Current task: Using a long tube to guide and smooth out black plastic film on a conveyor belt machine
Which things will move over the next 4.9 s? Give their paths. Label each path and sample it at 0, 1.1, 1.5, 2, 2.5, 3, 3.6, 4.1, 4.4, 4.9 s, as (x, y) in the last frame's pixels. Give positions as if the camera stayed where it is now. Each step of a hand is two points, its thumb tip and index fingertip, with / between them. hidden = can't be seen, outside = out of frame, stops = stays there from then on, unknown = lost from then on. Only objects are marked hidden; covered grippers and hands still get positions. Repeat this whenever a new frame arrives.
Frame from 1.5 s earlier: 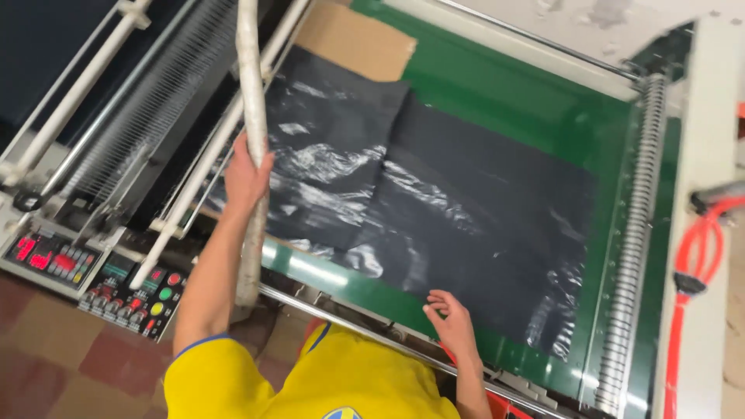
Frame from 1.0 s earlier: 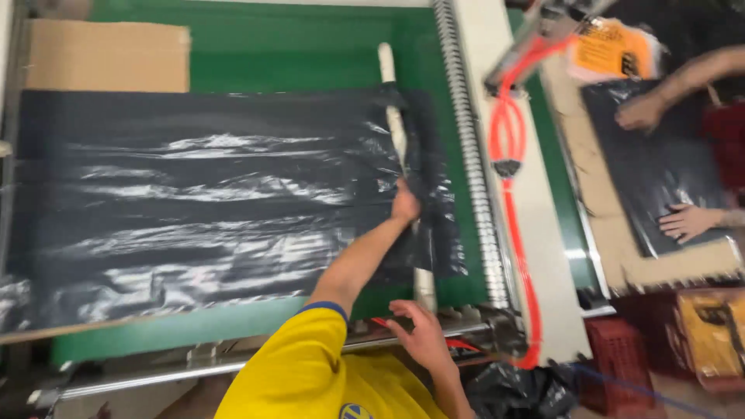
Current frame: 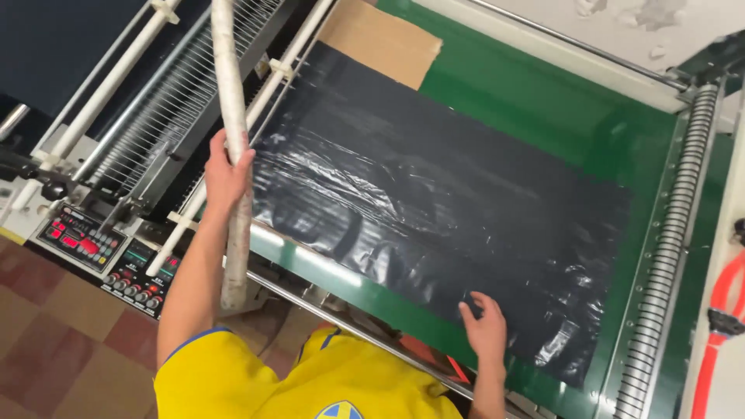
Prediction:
long white tube: (237, 140) (437, 188) (233, 152) (386, 172) (545, 267) (264, 146) (332, 156) (556, 272) (477, 203) (267, 147)
black plastic film: (436, 209) (436, 209) (436, 209) (421, 205) (400, 188) (425, 208) (418, 213) (393, 188) (415, 206) (415, 206)
left hand: (253, 152)/(232, 132) (434, 207)/(428, 190) (249, 173)/(234, 158) (393, 189)/(382, 174) (551, 272)/(540, 256) (278, 178)/(261, 160) (342, 175)/(327, 159) (562, 275)/(549, 258) (476, 222)/(469, 203) (278, 157)/(258, 135)
right hand: (464, 304)/(471, 294) (487, 332)/(504, 313) (446, 299)/(457, 288) (466, 340)/(474, 327) (497, 350)/(494, 343) (449, 308)/(467, 299) (451, 342)/(458, 332) (496, 370)/(502, 359) (470, 331)/(486, 314) (457, 300)/(471, 291)

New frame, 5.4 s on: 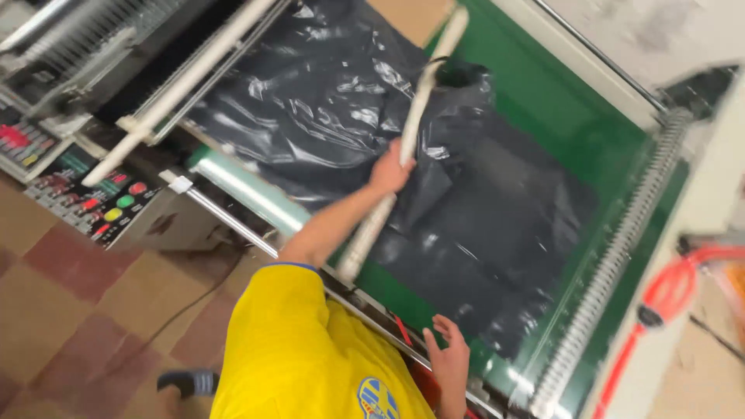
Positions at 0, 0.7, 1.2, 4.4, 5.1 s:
long white tube: (409, 145) (425, 162) (221, 42) (316, 66) (410, 173)
black plastic film: (402, 175) (402, 169) (402, 169) (402, 169) (393, 144)
left hand: (413, 165)/(402, 143) (424, 181)/(423, 162) (236, 64)/(213, 35) (327, 105)/(308, 86) (414, 172)/(412, 152)
right hand: (428, 330)/(436, 318) (421, 305)/(443, 291) (400, 277)/(415, 271) unknown

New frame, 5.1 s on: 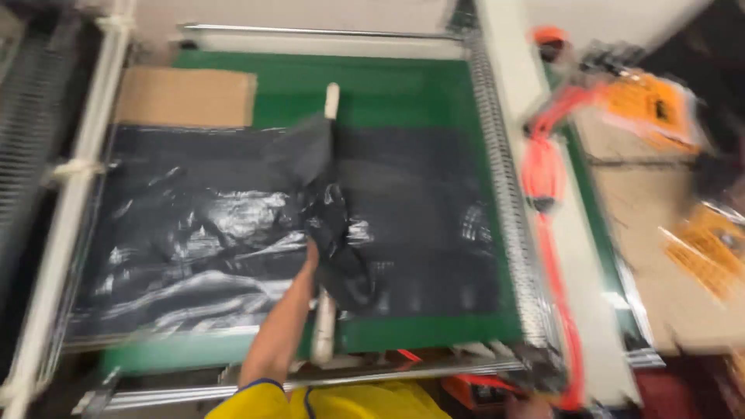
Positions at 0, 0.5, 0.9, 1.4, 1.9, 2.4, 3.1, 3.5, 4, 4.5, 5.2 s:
long white tube: (327, 227) (447, 219) (228, 201) (71, 254) (327, 214) (455, 221) (142, 272) (99, 267) (155, 273) (122, 270) (267, 232)
left hand: (330, 225)/(317, 210) (454, 221)/(445, 213) (242, 212)/(228, 208) (92, 257)/(62, 249) (339, 224)/(321, 213) (462, 226)/(447, 216) (147, 270)/(133, 264) (132, 282)/(102, 281) (173, 283)/(145, 278) (148, 273)/(116, 268) (273, 252)/(261, 235)
right hand: (490, 376)/(507, 361) (511, 390)/(516, 379) (511, 389)/(521, 388) (513, 381)/(524, 376) (511, 386)/(517, 382) (508, 392)/(511, 389) (504, 383)/(505, 380) (494, 385)/(510, 378) unknown

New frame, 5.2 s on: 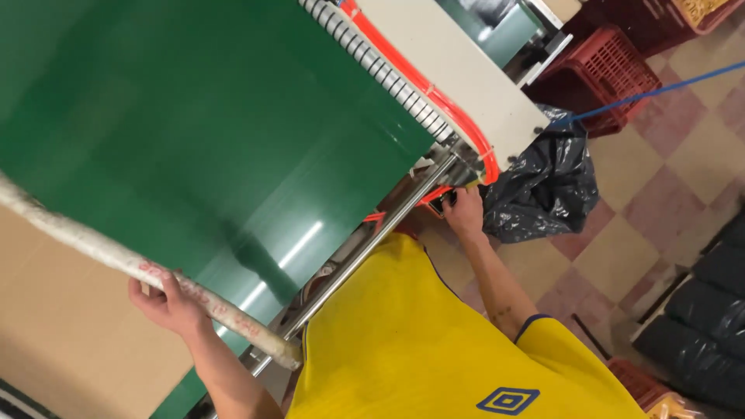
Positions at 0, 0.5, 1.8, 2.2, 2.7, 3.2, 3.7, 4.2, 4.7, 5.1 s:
long white tube: (137, 268) (98, 334) (187, 140) (272, 51) (8, 385) outside outside (57, 286) (274, 62) outside
black plastic film: hidden hidden (118, 259) (157, 230) (157, 230) (157, 230) (157, 230) (178, 204) (134, 211) (157, 223)
left hand: (164, 276)/(137, 274) (130, 335)/(103, 340) (223, 155)/(189, 156) (289, 55)/(273, 58) (56, 370)/(22, 394) outside outside (102, 278)/(69, 294) (284, 61)/(263, 64) (42, 295)/(16, 315)
right hand: (446, 200)/(453, 188) (448, 197)/(457, 178) (446, 268)/(445, 263) (400, 243)/(393, 243) (340, 201)/(335, 163) (327, 217)/(326, 185) (333, 240)/(334, 232) (333, 265)/(333, 260) (350, 236)/(352, 234) (316, 216)/(305, 192)

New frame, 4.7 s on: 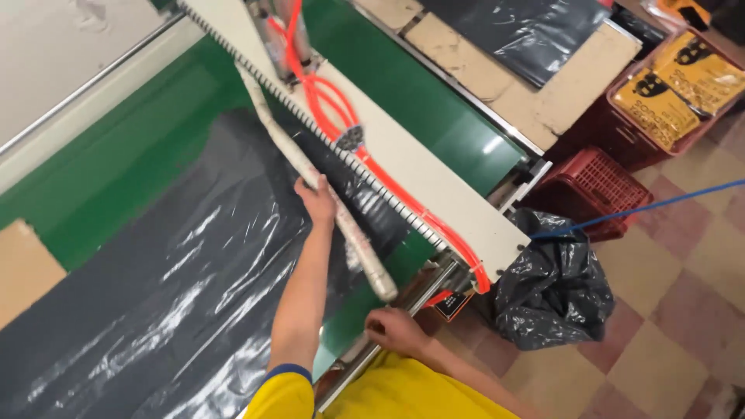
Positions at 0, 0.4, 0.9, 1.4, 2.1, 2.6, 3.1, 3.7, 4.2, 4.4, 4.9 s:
long white tube: (312, 177) (34, 385) outside (305, 200) outside outside (334, 192) (178, 302) outside (81, 410) (359, 183)
black plastic film: (175, 297) (193, 309) (193, 309) (181, 331) (205, 319) (205, 319) (201, 321) (209, 318) (209, 318) (209, 318) (197, 315)
left hand: (320, 176)/(303, 178) (74, 374)/(45, 393) outside (314, 199)/(301, 200) outside outside (335, 205)/(318, 193) (243, 388)/(222, 381) outside outside (298, 372)/(277, 356)
right hand: (365, 331)/(367, 330) (334, 310)/(326, 286) (350, 319)/(352, 312) (351, 348)/(351, 343) (346, 306)/(347, 281) (321, 381)/(315, 358) (376, 319)/(374, 316) (232, 348)/(228, 327) outside outside/(110, 416) (365, 204)/(370, 191)

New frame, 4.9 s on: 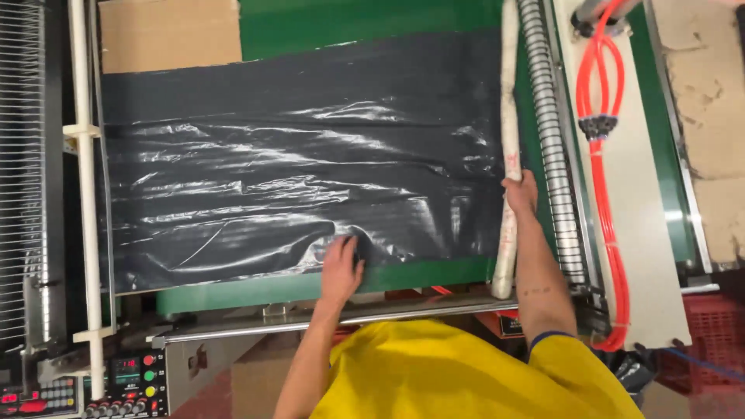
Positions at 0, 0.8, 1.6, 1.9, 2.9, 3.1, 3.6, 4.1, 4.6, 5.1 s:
long white tube: (512, 157) (273, 170) (517, 152) (511, 155) (203, 183) (387, 135) (500, 91) (282, 150) (255, 165) (519, 150)
black plastic film: (309, 163) (326, 180) (302, 177) (305, 199) (305, 199) (336, 174) (284, 201) (284, 201) (345, 179) (330, 174)
left hand: (358, 265)/(353, 241) (302, 303)/(301, 290) (345, 279)/(344, 262) (382, 283)/(380, 251) (282, 297)/(271, 287) (297, 293)/(292, 284) (369, 279)/(370, 257) (292, 300)/(286, 289) (254, 321)/(243, 313) (343, 283)/(338, 258)
right hand: (502, 179)/(514, 172) (266, 197)/(270, 181) (503, 178)/(513, 174) (494, 173)/(508, 169) (209, 196)/(214, 186) (390, 165)/(385, 161) (497, 172)/(519, 167) (275, 179)/(278, 163) (254, 183)/(258, 184) (500, 163)/(514, 161)

